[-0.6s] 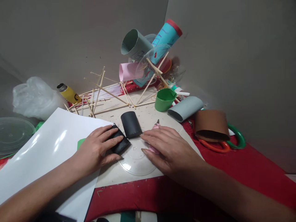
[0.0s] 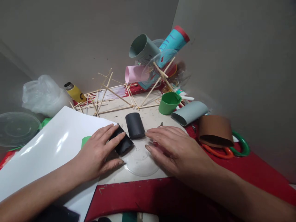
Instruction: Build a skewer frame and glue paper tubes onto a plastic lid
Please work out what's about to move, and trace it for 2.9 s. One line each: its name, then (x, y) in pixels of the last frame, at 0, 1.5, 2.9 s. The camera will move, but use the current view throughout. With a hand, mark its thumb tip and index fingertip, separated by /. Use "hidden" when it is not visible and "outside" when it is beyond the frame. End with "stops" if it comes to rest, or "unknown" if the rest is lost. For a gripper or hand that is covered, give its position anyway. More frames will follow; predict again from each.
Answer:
left hand: (120, 160)/(125, 136) (128, 175)/(134, 165) (130, 182)/(132, 165)
right hand: (149, 146)/(145, 137) (112, 133)/(114, 136) (164, 156)/(165, 147)

